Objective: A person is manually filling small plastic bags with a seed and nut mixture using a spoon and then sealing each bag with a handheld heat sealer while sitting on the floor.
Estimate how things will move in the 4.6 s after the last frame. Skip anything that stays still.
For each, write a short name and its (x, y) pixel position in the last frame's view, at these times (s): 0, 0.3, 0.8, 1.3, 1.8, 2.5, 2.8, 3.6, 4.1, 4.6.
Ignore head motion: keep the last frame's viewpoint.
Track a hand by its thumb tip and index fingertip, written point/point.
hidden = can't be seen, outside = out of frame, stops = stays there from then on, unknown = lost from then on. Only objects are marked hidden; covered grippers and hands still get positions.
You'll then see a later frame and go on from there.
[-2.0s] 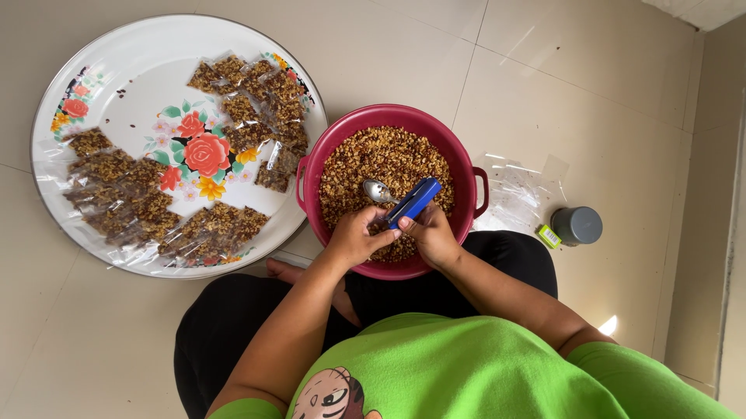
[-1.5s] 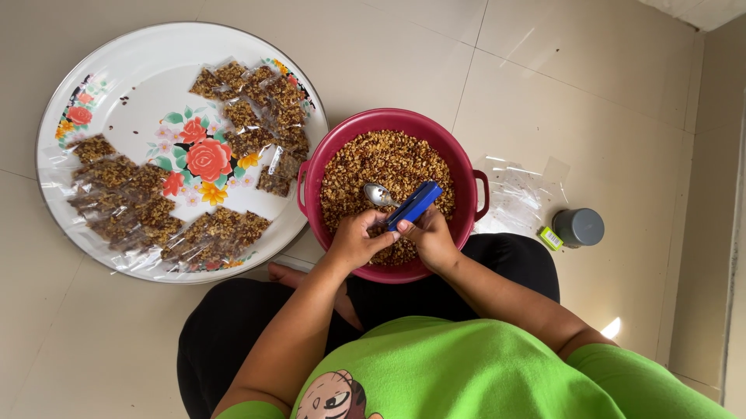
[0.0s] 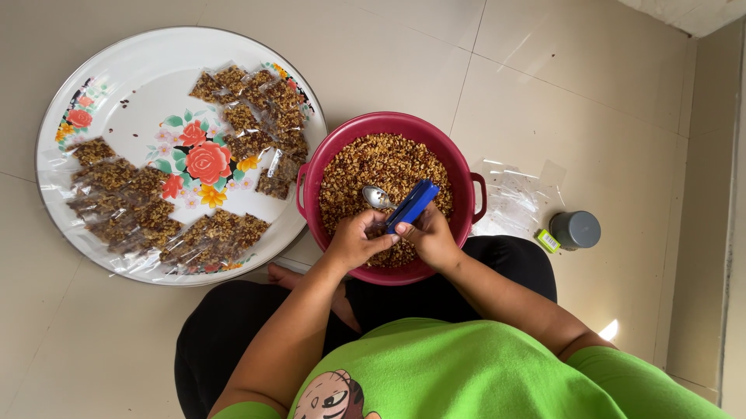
blue handheld heat sealer: (413, 206) (414, 203) (425, 196) (417, 204) (416, 205) (414, 206) (414, 206) (414, 207) (423, 198) (422, 188)
small clear bag of seed mix: (379, 229) (382, 228) (386, 224) (381, 225) (379, 227) (379, 229) (380, 230) (380, 229) (383, 226) (353, 188)
left hand: (395, 242)/(390, 224) (401, 246)/(393, 224) (394, 233)/(390, 227) (394, 233)/(390, 227) (394, 239)/(388, 226) (395, 243)/(389, 229) (394, 243)/(391, 230) (394, 242)/(390, 229) (396, 241)/(389, 218) (362, 205)/(356, 183)
right hand: (397, 225)/(405, 212) (397, 220)/(405, 205) (419, 202)/(418, 195) (404, 221)/(410, 207) (404, 222)/(408, 207) (400, 225)/(405, 213) (398, 224)/(405, 211) (400, 224)/(406, 212) (412, 212)/(416, 202) (417, 217)/(432, 187)

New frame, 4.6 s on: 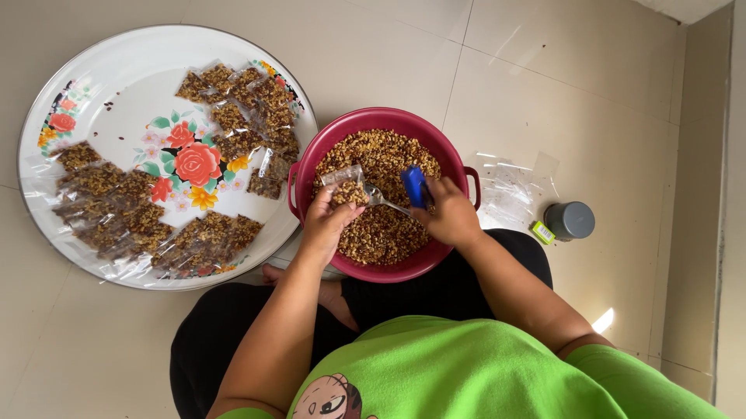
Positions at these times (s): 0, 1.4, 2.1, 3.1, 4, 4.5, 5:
blue handheld heat sealer: (415, 187) (420, 207) stops
small clear bag of seed mix: (346, 189) (379, 210) (379, 214) (380, 211) (382, 212) (381, 207) (382, 222)
left hand: (355, 205)/(349, 183) (381, 222)/(375, 213) (384, 225)/(378, 226) (378, 214)/(371, 215) (380, 219)/(373, 214) (374, 213)/(367, 211) (383, 228)/(378, 224)
right hand: (411, 216)/(426, 186) (386, 221)/(392, 221) (384, 224)/(390, 224) (388, 225)/(394, 223) (389, 213)/(392, 211) (390, 212)/(390, 210) (388, 228)/(392, 224)

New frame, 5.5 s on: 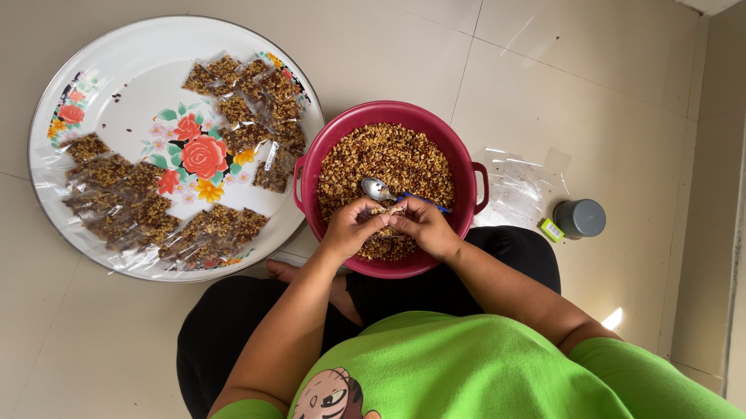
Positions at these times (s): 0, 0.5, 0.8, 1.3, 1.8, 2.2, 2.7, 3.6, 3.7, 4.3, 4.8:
small clear bag of seed mix: (389, 216) (388, 223) (387, 221) (386, 216) (387, 217) (385, 218) (389, 206) (402, 190) (393, 208) (391, 207) (393, 213)
left hand: (389, 221)/(384, 217) (388, 219)/(385, 216) (380, 210)/(380, 212) (388, 223)/(385, 215) (388, 213)/(384, 211) (388, 213)/(384, 207) (385, 215)/(381, 204) (379, 206)/(384, 209) (380, 204)/(388, 211) (390, 213)/(386, 209) (391, 218)/(386, 216)
right hand: (392, 221)/(393, 217) (392, 214)/(393, 213) (394, 213)/(392, 211) (396, 213)/(395, 205) (393, 213)/(394, 206) (396, 208)/(397, 209) (391, 219)/(397, 217) (409, 206)/(415, 201) (407, 208)/(401, 202) (396, 216)/(403, 214) (391, 215)/(399, 215)

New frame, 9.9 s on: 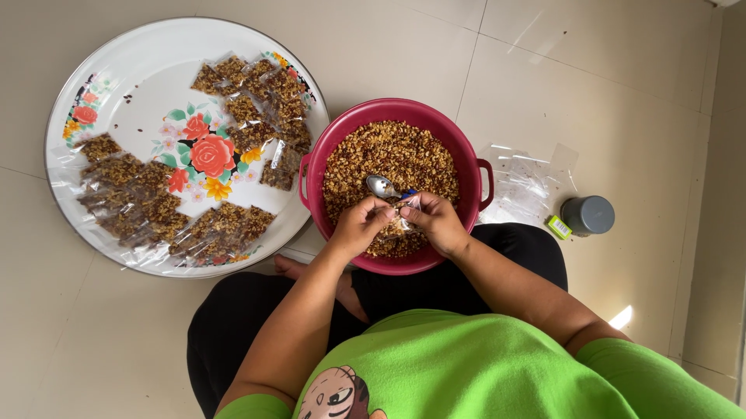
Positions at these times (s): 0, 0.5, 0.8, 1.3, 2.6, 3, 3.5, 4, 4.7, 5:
small clear bag of seed mix: (402, 215) (401, 225) (388, 219) (230, 136) (255, 112) stops
small clear bag of seed mix: hidden hidden hidden hidden hidden hidden (151, 208) (143, 192) (378, 210) (391, 224)
left hand: (393, 215)/(390, 211) (392, 220)/(387, 218) (382, 219)/(378, 216) (222, 147)/(207, 142) (227, 251)/(221, 237) (238, 242)/(227, 224) (167, 207)/(148, 189) (154, 186)/(147, 187) (367, 215)/(367, 180) (380, 217)/(378, 209)
right hand: (400, 210)/(402, 206) (398, 212)/(400, 210) (397, 220)/(395, 212) (401, 227)/(383, 215) (405, 230)/(386, 223) (403, 228)/(386, 218) (399, 233)/(385, 223) (397, 233)/(383, 224) (386, 215)/(383, 197) (399, 203)/(398, 200)

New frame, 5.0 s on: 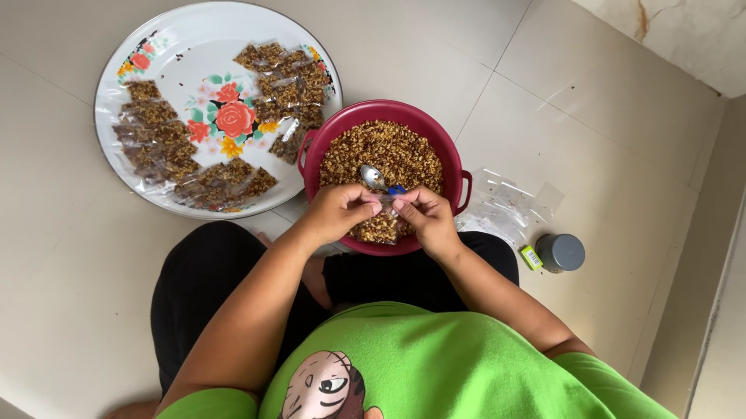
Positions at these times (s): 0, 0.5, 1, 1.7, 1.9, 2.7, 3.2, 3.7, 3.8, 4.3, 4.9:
blue handheld heat sealer: (399, 192) (399, 192) (399, 192) (399, 192) (399, 192) (399, 192) (399, 192) (399, 192) (399, 192) (399, 192) (404, 206)
small clear bag of seed mix: (384, 221) (380, 224) (372, 222) (372, 228) (373, 228) (376, 227) (374, 229) (378, 225) (375, 226) (376, 226) (367, 226)
right hand: (395, 203)/(395, 201) (389, 202)/(392, 197) (385, 203)/(386, 198) (382, 212)/(382, 206) (381, 215)/(385, 203) (390, 206)/(389, 208) (383, 211)/(386, 213) (392, 204)/(393, 207) (390, 206)/(390, 207) (384, 208)/(385, 209) (403, 231)/(424, 205)

